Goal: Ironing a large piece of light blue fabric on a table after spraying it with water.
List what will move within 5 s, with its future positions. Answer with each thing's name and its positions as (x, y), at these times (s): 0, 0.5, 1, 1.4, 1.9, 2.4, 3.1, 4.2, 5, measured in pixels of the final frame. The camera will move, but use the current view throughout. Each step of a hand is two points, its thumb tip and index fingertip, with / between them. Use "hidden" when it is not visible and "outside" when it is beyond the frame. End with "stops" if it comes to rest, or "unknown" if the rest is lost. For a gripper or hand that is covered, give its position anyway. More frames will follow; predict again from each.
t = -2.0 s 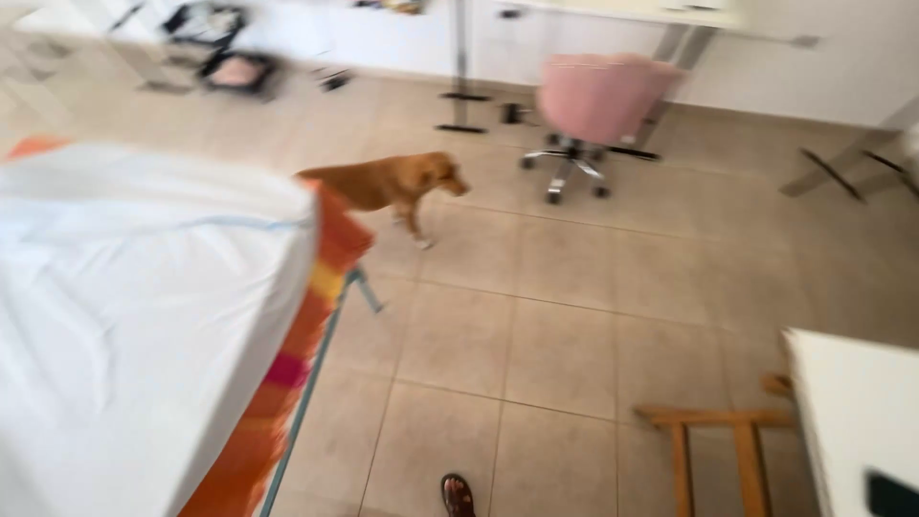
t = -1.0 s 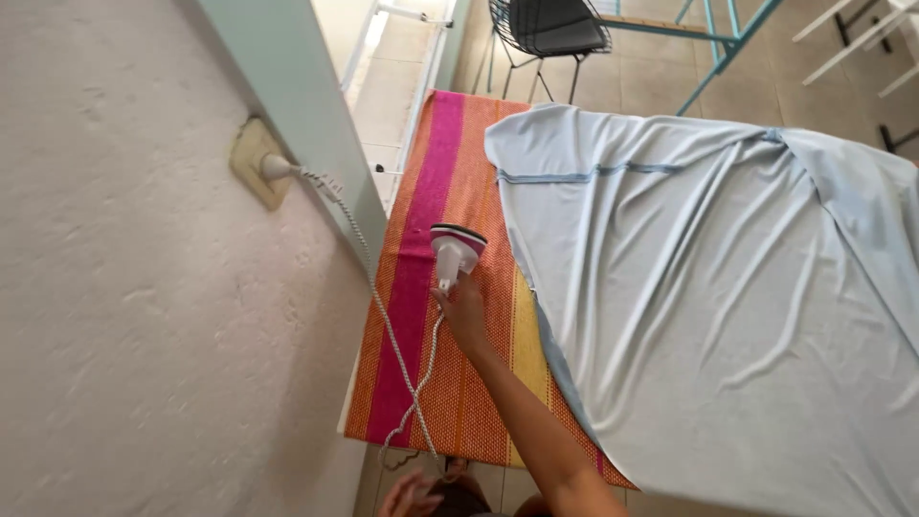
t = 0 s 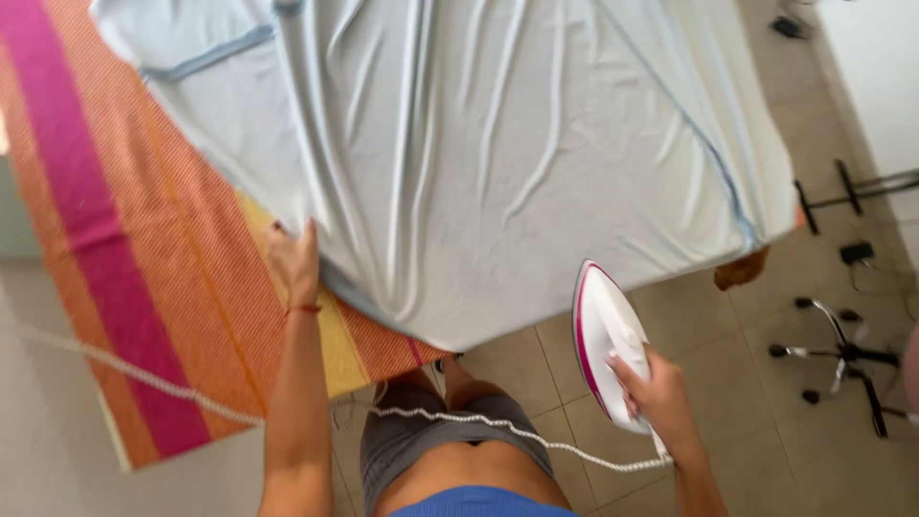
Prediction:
white and pink iron: (612, 346) (497, 275) (464, 261) (435, 265) (552, 278) (700, 312) (778, 299) (828, 235) (762, 194)
large light blue fabric: (467, 144) (476, 149) (477, 150) (483, 154) (418, 152) (440, 116) (440, 116) (487, 87) (485, 90)
left hand: (306, 223)/(292, 225) (266, 264)/(263, 266) (275, 275)/(272, 274) (267, 282)/(268, 284) (274, 275)/(240, 257) (497, 257)/(501, 229) (638, 231)/(643, 232) (708, 77)/(709, 82) (683, 110)/(695, 111)
right hand: (608, 361)/(620, 380) (497, 278)/(512, 288) (468, 276)/(486, 284) (432, 288)/(456, 286) (542, 280)/(551, 293) (684, 305)/(687, 327) (759, 299)/(747, 311) (801, 249)/(795, 276) (745, 206)/(744, 225)

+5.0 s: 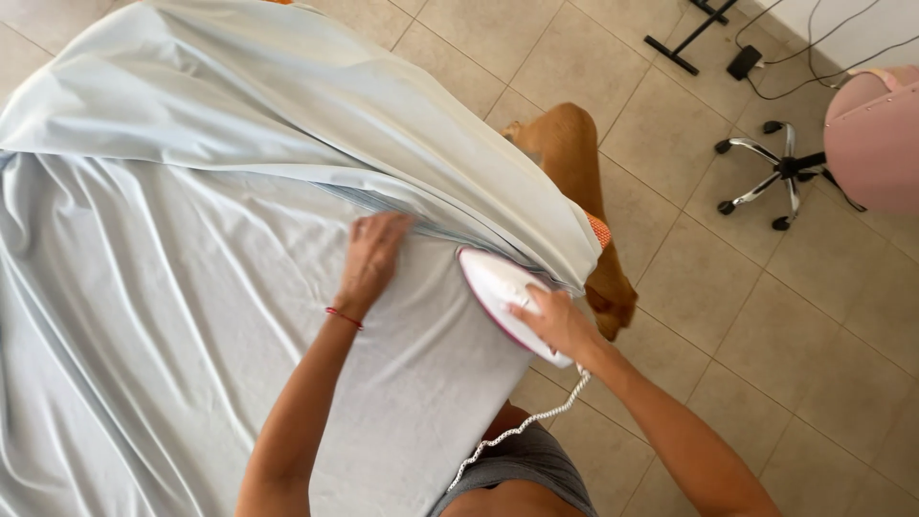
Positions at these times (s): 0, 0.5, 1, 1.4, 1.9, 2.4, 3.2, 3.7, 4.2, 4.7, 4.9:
white and pink iron: (513, 302) (494, 296) (432, 271) (406, 270) (389, 273) (401, 308) (461, 376) (452, 436) (421, 508) outside (382, 481)
large light blue fabric: (244, 258) (243, 264) (252, 276) (251, 278) (260, 285) (254, 289) (263, 341) (263, 341) (278, 365) (282, 369) (276, 376)
left hand: (395, 233)/(409, 221) (317, 180)/(304, 190) (314, 179)/(299, 188) (313, 178)/(298, 188) (313, 178)/(298, 187) (311, 179)/(296, 187) (368, 450)/(360, 436) outside outside outside outside
right hand: (514, 306)/(530, 313) (493, 310)/(508, 315) (424, 274)/(447, 283) (397, 275)/(419, 282) (374, 270)/(403, 277) (398, 307)/(421, 312) (461, 379)/(476, 370) (448, 442)/(466, 420) outside/(445, 495) outside/(428, 513) (381, 494)/(408, 478)

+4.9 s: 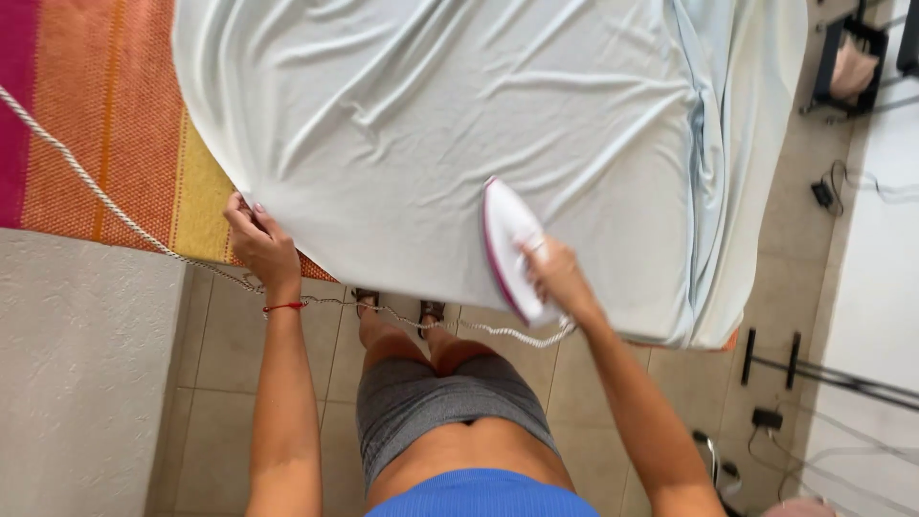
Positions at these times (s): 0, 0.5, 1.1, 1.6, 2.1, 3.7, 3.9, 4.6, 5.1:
white and pink iron: (515, 250) (482, 248) (334, 235) (154, 137) outside hidden hidden hidden outside
large light blue fabric: (481, 129) (494, 120) (508, 91) (508, 91) (508, 91) (509, 103) (540, 90) (527, 35) (499, 40)
left hand: (253, 210)/(242, 196) (256, 213)/(240, 200) (150, 242)/(139, 222) (19, 267)/outside (15, 340)/outside unknown
right hand: (511, 253)/(520, 272) (472, 239)/(486, 260) (310, 217)/(340, 231) (56, 90)/(89, 129) outside (656, 366)/(633, 343) (702, 350)/(694, 335) (715, 320)/(726, 321) (623, 323)/(617, 326)

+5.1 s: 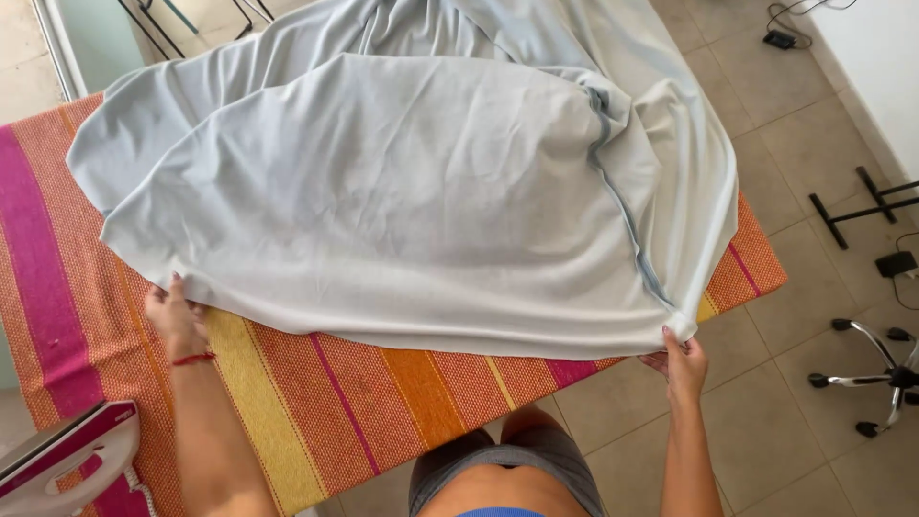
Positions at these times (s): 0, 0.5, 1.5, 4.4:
large light blue fabric: (409, 187) (417, 203) (475, 204) hidden
left hand: (175, 276)/(175, 279) (302, 336)/(287, 335) (462, 384)/(462, 404) outside
right hand: (665, 326)/(663, 328) (660, 345)/(663, 345) (615, 427)/(609, 421) outside

